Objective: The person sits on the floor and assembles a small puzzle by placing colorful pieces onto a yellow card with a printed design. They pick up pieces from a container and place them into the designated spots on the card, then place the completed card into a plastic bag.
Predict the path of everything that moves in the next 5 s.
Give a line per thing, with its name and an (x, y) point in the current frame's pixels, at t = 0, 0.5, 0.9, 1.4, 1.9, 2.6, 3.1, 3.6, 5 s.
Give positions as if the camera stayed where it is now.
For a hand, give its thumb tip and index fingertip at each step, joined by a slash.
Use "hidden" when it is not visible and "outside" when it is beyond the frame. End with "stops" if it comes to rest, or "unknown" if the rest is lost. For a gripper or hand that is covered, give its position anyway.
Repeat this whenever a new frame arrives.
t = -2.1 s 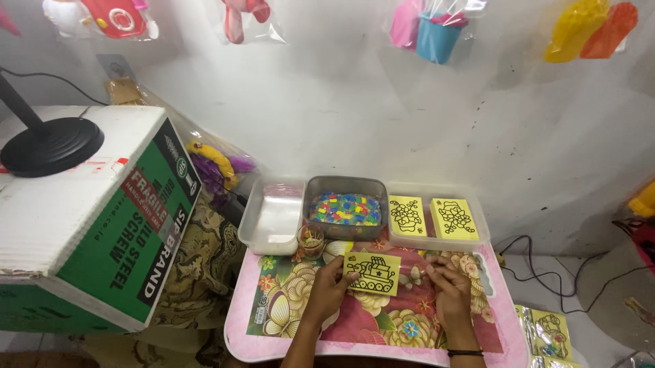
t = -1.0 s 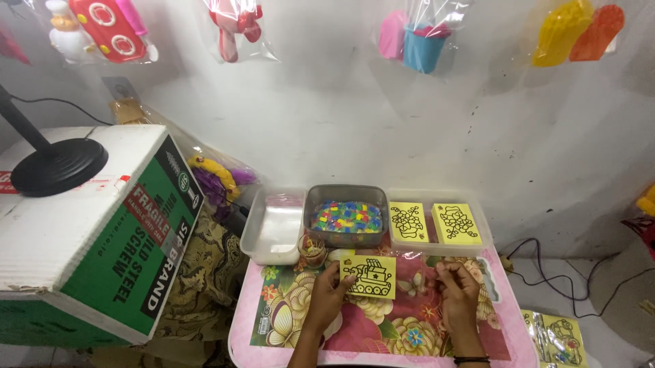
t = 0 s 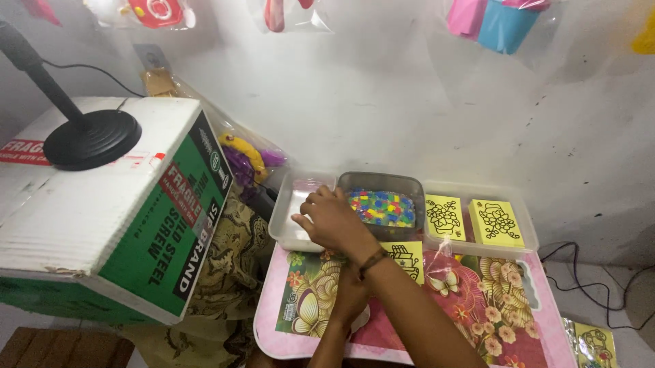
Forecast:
yellow card with tank drawing: (403, 263) (389, 263) (389, 261) (390, 262) (382, 268) (388, 267) (388, 267) (389, 271) (395, 283)
clear plastic bag: (426, 264) (412, 262) (412, 260) (414, 262) (434, 267) (403, 267) (413, 269) (412, 272) (410, 284)
small packet of colorful pieces: hidden hidden hidden hidden hidden (372, 209) (489, 260) (441, 263) (398, 281)
left hand: (379, 271)/(380, 256) (379, 279)/(381, 267) (377, 304)/(380, 294) (374, 286)/(378, 280) (378, 267)/(378, 255) (378, 266)/(378, 254) (379, 267)/(376, 250) (377, 270)/(377, 260) (385, 279)/(391, 272)
right hand: (292, 217)/(303, 218) (274, 232)/(304, 240) (274, 229)/(302, 239) (282, 222)/(301, 230) (366, 220)/(370, 221) (367, 203)/(375, 209) (492, 246)/(506, 246) (458, 264)/(467, 249) (412, 273)/(413, 269)

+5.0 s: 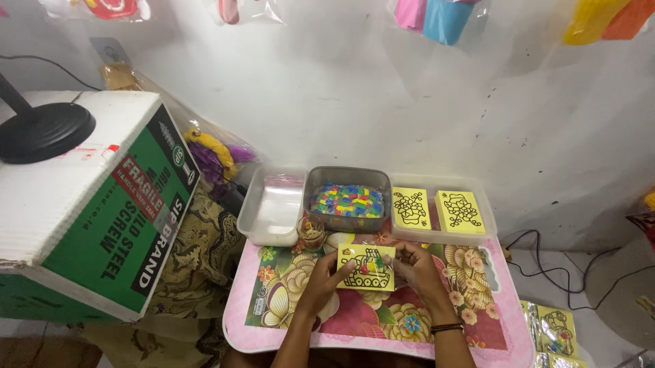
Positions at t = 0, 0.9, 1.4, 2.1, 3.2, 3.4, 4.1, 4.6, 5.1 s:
clear plastic bag: (381, 268) (381, 266) (383, 268) (384, 272) (376, 270) (367, 269) (369, 271) (378, 263) (382, 262)
small packet of colorful pieces: (369, 266) (365, 254) (364, 258) (359, 259) (344, 255) (343, 255) (346, 254) (352, 253) (352, 252)
small thin stick: hidden hidden hidden hidden hidden hidden hidden (400, 210) (425, 248)
left hand: (355, 263)/(362, 257) (360, 261)/(360, 260) (359, 262)/(359, 269) (358, 262)/(349, 278) (350, 254)/(344, 269) (351, 256)/(351, 269) (352, 253)/(346, 269) (351, 255)/(353, 265) (350, 254)/(339, 271)
right hand: (384, 258)/(385, 254) (380, 256)/(384, 254) (379, 259)/(381, 256) (372, 260)/(382, 261) (328, 222)/(319, 221) (325, 232)/(313, 228) (324, 230)/(319, 237) (398, 207)/(400, 213) (429, 247)/(428, 255)

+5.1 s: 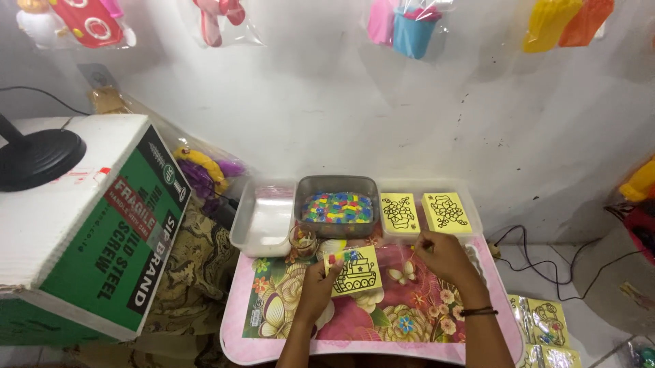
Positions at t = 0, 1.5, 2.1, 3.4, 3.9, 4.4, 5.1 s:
yellow card with tank drawing: (353, 270) (350, 268) (349, 268) (356, 272) (355, 271) (369, 260) (365, 278)
small packet of colorful pieces: (343, 258) (339, 255) (337, 255) (348, 260) (346, 259) (360, 257) (357, 276)
small thin stick: (413, 249) (418, 256) (403, 246) (373, 262) hidden hidden hidden
left hand: (342, 260)/(332, 278) (338, 260)/(345, 266) (336, 259)/(343, 266) (351, 271)/(353, 268) (349, 270)/(350, 267) (355, 277)/(359, 283) (376, 275)/(340, 227)
right hand: (417, 248)/(416, 256) (421, 257)/(418, 257) (399, 251)/(403, 246) (380, 263)/(375, 262) (388, 261)/(376, 262) (385, 266)/(409, 226) (380, 273)/(396, 232)

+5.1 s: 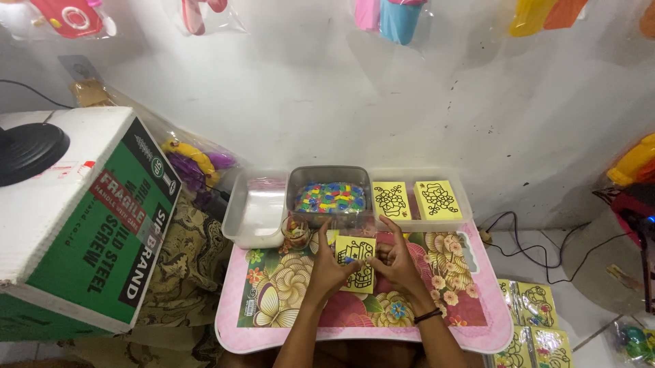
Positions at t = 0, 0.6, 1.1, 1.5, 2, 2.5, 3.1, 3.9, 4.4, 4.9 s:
clear plastic bag: (355, 252) (353, 254) (355, 252) (355, 253) (354, 253) (352, 253) (355, 252) (351, 252) (352, 258) (358, 271)
small packet of colorful pieces: (348, 263) (348, 270) (348, 262) (348, 262) (348, 267) (346, 263) (349, 260) (346, 269) (345, 274) (350, 279)
left hand: (365, 260)/(331, 215) (334, 249)/(324, 224) (362, 264)/(324, 214) (364, 259)/(323, 213) (331, 251)/(322, 223) (362, 265)/(332, 214) (362, 261)/(332, 215) (340, 252)/(329, 228) (333, 252)/(333, 235) (334, 251)/(338, 251)
right hand: (371, 259)/(385, 218) (370, 266)/(377, 223) (372, 263)/(377, 223) (367, 264)/(372, 220) (364, 261)/(371, 219) (366, 260)/(369, 217) (369, 261)/(372, 218) (366, 259)/(371, 224) (369, 260)/(364, 235) (371, 259)/(369, 248)

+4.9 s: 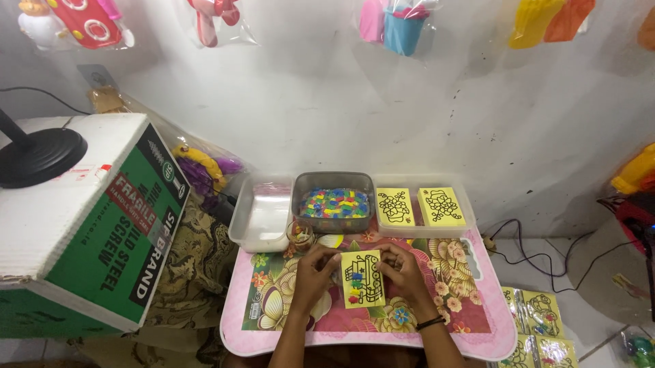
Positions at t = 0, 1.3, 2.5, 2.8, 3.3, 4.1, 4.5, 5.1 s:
left hand: (339, 255)/(343, 256) (346, 261)/(349, 259) (345, 260)/(343, 264) stops

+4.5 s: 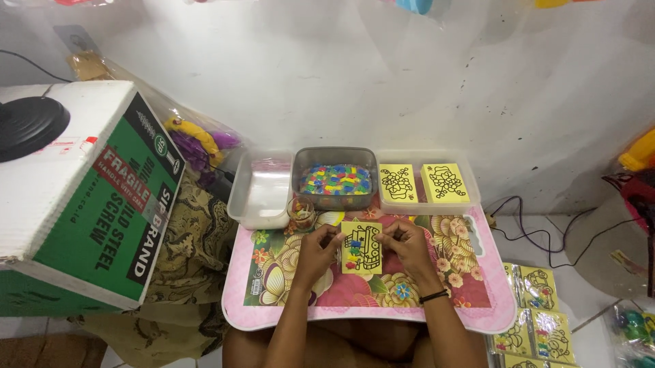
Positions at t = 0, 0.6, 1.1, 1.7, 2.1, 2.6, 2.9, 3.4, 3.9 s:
yellow card with tank drawing: (361, 247) (363, 247) (361, 245) (362, 244) (364, 244) (366, 244) (393, 240) (552, 271) (610, 318)
clear plastic bag: (361, 246) (363, 246) (361, 244) (362, 243) (364, 243) (366, 243) (393, 239) (552, 271) (610, 318)
small packet of colorful pieces: (354, 251) (355, 251) (353, 249) (355, 248) (356, 248) (359, 248) (383, 245) (537, 275) (596, 317)
right hand: (375, 235)/(381, 235) (378, 232)/(382, 231) (378, 232)/(379, 234) (376, 232)/(381, 230) (377, 233)/(381, 229) (379, 232)/(382, 229) (408, 228)/(412, 225) (581, 269)/(588, 270) (640, 318)/(646, 319)

